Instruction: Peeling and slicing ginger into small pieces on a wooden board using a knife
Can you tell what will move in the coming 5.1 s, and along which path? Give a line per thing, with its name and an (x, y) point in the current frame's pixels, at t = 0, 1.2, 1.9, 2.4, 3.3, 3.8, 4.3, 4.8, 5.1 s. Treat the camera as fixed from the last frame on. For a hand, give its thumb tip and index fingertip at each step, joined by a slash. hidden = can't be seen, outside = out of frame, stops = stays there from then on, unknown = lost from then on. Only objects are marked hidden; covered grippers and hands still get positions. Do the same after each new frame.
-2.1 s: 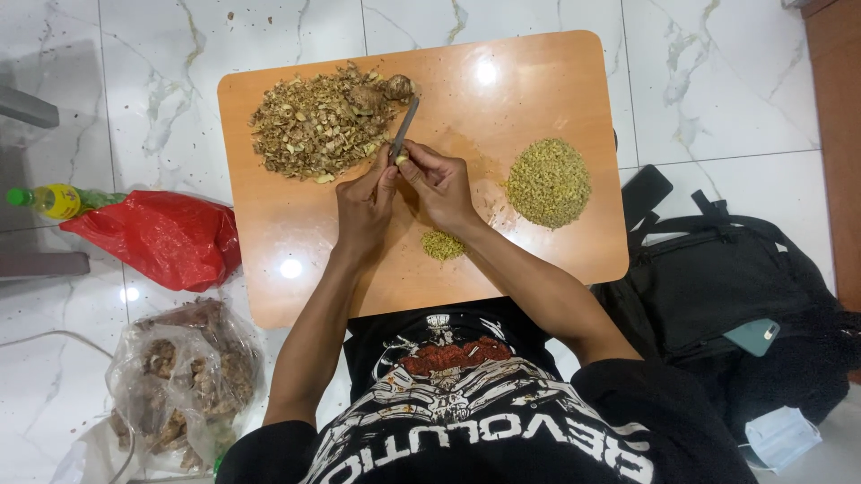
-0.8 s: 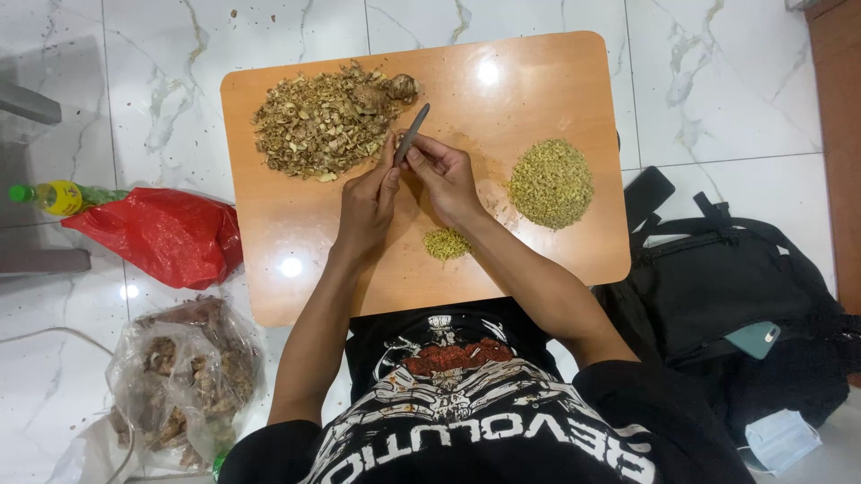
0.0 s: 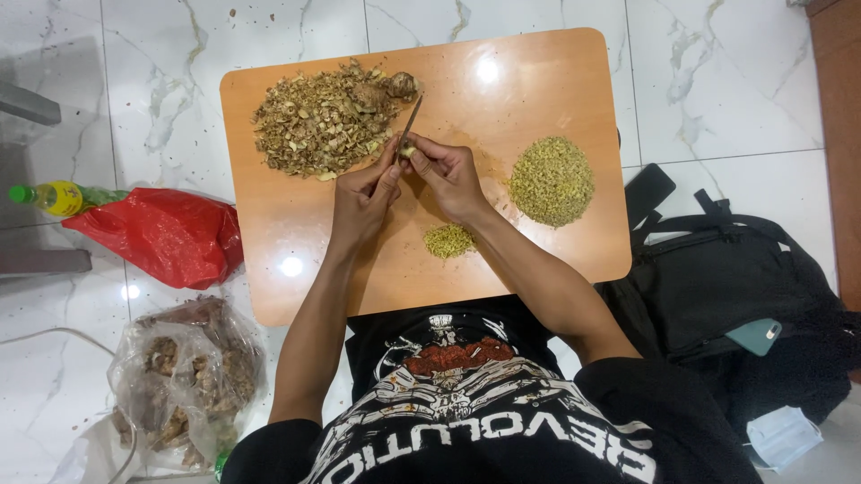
yellow-handled knife: (397, 152) (341, 145) (367, 141) (402, 159) (424, 209) (419, 208) (419, 208) (314, 170) (300, 198)
small piece of ginger: (406, 149) (409, 141) (407, 141) (409, 149) (430, 196) (428, 206) (430, 206) (434, 188) (433, 188)
left hand: (396, 168)/(400, 143) (335, 146)/(344, 125) (366, 158)/(366, 124) (394, 177)/(399, 144) (420, 220)/(420, 188) (416, 225)/(413, 198) (416, 223)/(419, 196) (321, 161)/(304, 121) (313, 189)/(324, 201)
right hand: (411, 151)/(406, 129) (417, 146)/(405, 128) (410, 144)/(402, 126) (416, 145)/(407, 131) (435, 202)/(427, 184) (430, 212)/(425, 189) (435, 210)/(426, 185) (449, 192)/(429, 173) (445, 202)/(432, 179)

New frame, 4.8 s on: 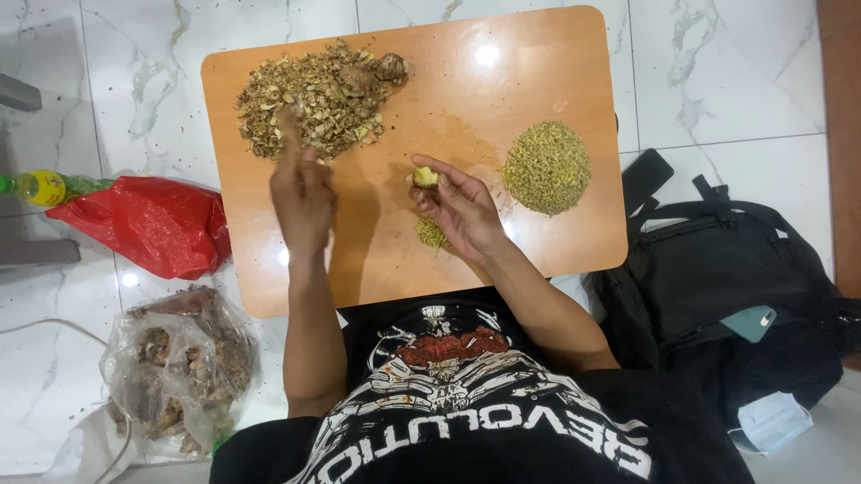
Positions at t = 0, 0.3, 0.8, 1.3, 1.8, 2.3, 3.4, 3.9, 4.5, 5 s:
yellow-handled knife: (296, 159) (284, 187) (422, 209) (427, 204) (424, 212) (424, 213) (373, 192) (424, 211) stops
small piece of ginger: (424, 176) (422, 176) (425, 179) (428, 181) (429, 188) (429, 193) (423, 185) (427, 181) (432, 185) (433, 190)
left hand: (304, 148)/(284, 106) (297, 178)/(309, 191) (412, 222)/(413, 184) (422, 223)/(424, 187) (417, 231)/(416, 198) (411, 232)/(413, 198) (375, 207)/(371, 168) (420, 228)/(414, 188) (427, 225)/(419, 186) (415, 230)/(419, 191)
right hand: (438, 181)/(419, 160) (435, 191)/(421, 167) (430, 194)/(425, 170) (431, 198)/(428, 174) (433, 206)/(427, 179) (435, 209)/(430, 178) (432, 196)/(418, 168) (431, 193)/(426, 168) (428, 194)/(431, 169) (429, 206)/(433, 173)

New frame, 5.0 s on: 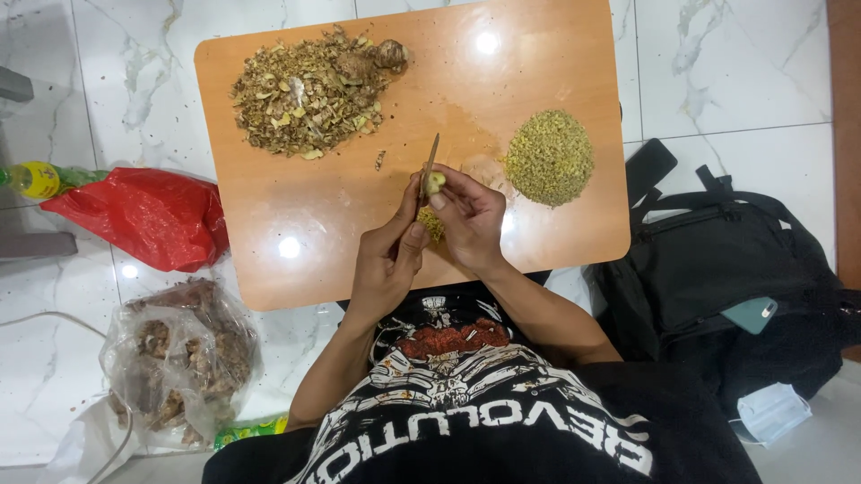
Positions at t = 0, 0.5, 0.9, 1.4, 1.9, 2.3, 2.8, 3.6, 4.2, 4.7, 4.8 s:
yellow-handled knife: (421, 199) (418, 203) (420, 204) (413, 210) (411, 205) (406, 222) (359, 189) (434, 209) (434, 213) stops
small piece of ginger: (433, 181) (436, 189) (434, 194) (431, 194) (427, 192) (431, 194) (442, 165) (440, 178) (444, 182) stops
left hand: (415, 223)/(419, 183) (412, 228)/(419, 189) (412, 233)/(417, 194) (414, 235)/(400, 195) (408, 231)/(409, 195) (402, 234)/(410, 194) (351, 185)/(365, 170) (423, 228)/(423, 185) (435, 229)/(432, 187) (425, 241)/(430, 199) (426, 240)/(428, 200)
right hand: (430, 199)/(434, 165) (435, 206)/(433, 166) (440, 211)/(430, 174) (429, 214)/(419, 177) (432, 206)/(410, 192) (446, 201)/(417, 184) (455, 178)/(434, 154) (436, 197)/(437, 175) (440, 201)/(441, 168) stops

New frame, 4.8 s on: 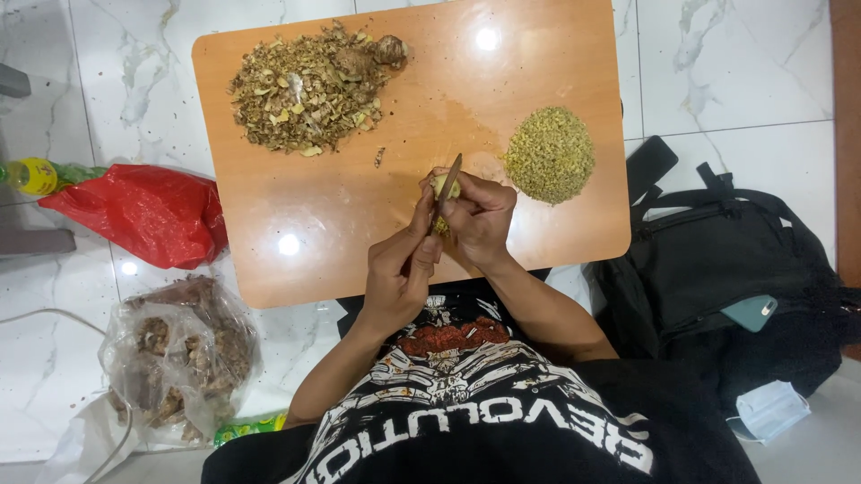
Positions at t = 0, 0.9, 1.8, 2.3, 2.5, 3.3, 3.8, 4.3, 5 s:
yellow-handled knife: (436, 214) (415, 207) (424, 205) (418, 201) (417, 201) (418, 207) (415, 203) (407, 202) (400, 212)
small piece of ginger: (445, 184) (429, 200) (426, 180) (428, 187) (427, 190) (427, 194) (426, 196) (423, 190) (419, 188)
left hand: (426, 237)/(428, 197) (412, 234)/(406, 194) (420, 235)/(418, 203) (420, 222)/(411, 185) (416, 229)/(407, 191) (410, 234)/(407, 194) (414, 229)/(407, 191) (406, 225)/(408, 186) (398, 226)/(400, 186)
right hand: (438, 204)/(442, 169) (414, 217)/(421, 183) (427, 192)/(421, 164) (428, 200)/(422, 171) (428, 201)/(421, 174) (426, 203)/(422, 174) (425, 207)/(423, 175) (424, 199)/(411, 173) (428, 194)/(402, 168)

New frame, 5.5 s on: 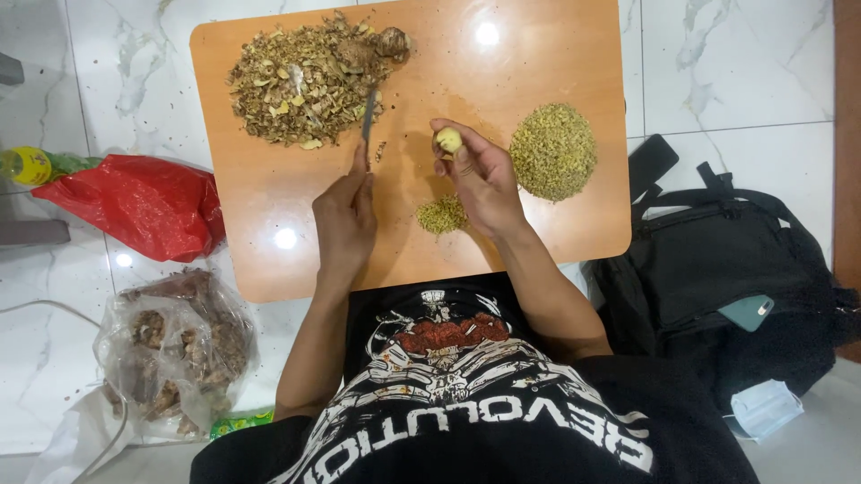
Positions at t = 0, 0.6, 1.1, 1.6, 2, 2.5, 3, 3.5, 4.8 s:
yellow-handled knife: (363, 155) (356, 148) (346, 160) (431, 191) (431, 185) (431, 188) (420, 186) (419, 184) (330, 158)
small piece of ginger: (447, 140) (436, 155) (436, 156) (435, 158) (432, 158) (434, 163) (432, 170) (431, 169) (433, 161)
left hand: (364, 175)/(362, 148) (357, 177)/(351, 123) (358, 160)/(363, 164) (430, 206)/(430, 161) (430, 201)/(430, 160) (426, 207)/(417, 159) (417, 202)/(417, 161) (410, 211)/(418, 170) (331, 164)/(326, 129)
right hand: (456, 150)/(436, 125) (449, 165)/(429, 141) (450, 166)/(430, 144) (442, 176)/(434, 148) (437, 178)/(429, 151) (440, 177)/(429, 151) (436, 183)/(428, 153) (442, 181)/(432, 153) (445, 168)/(423, 145)

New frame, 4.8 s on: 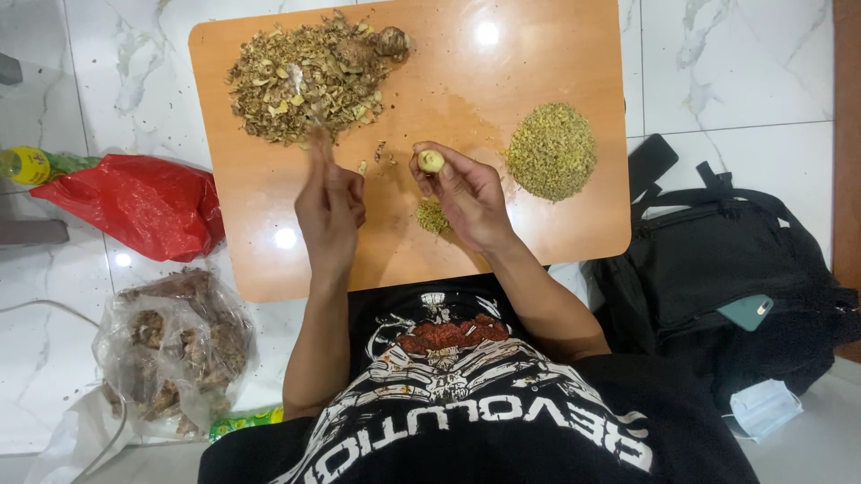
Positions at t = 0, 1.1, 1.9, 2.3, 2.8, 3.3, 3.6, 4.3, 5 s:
yellow-handled knife: (327, 159) (420, 182) (411, 189) (410, 189) (407, 183) (405, 191) (385, 173) (403, 181) (405, 180)
small piece of ginger: (430, 161) (430, 167) (432, 171) (429, 175) (424, 184) (423, 182) (412, 169) stops
left hand: (328, 165)/(323, 129) (413, 206)/(418, 165) (401, 206)/(406, 161) (402, 205)/(405, 160) (401, 194)/(399, 145) (398, 187)/(411, 149) (387, 184)/(377, 140) (403, 202)/(388, 152) (409, 202)/(399, 151)
right hand: (443, 168)/(420, 145) (440, 175)/(420, 147) (447, 178)/(424, 153) (448, 180)/(425, 158) (434, 193)/(405, 172) (436, 187)/(412, 171) (426, 176)/(403, 159) stops

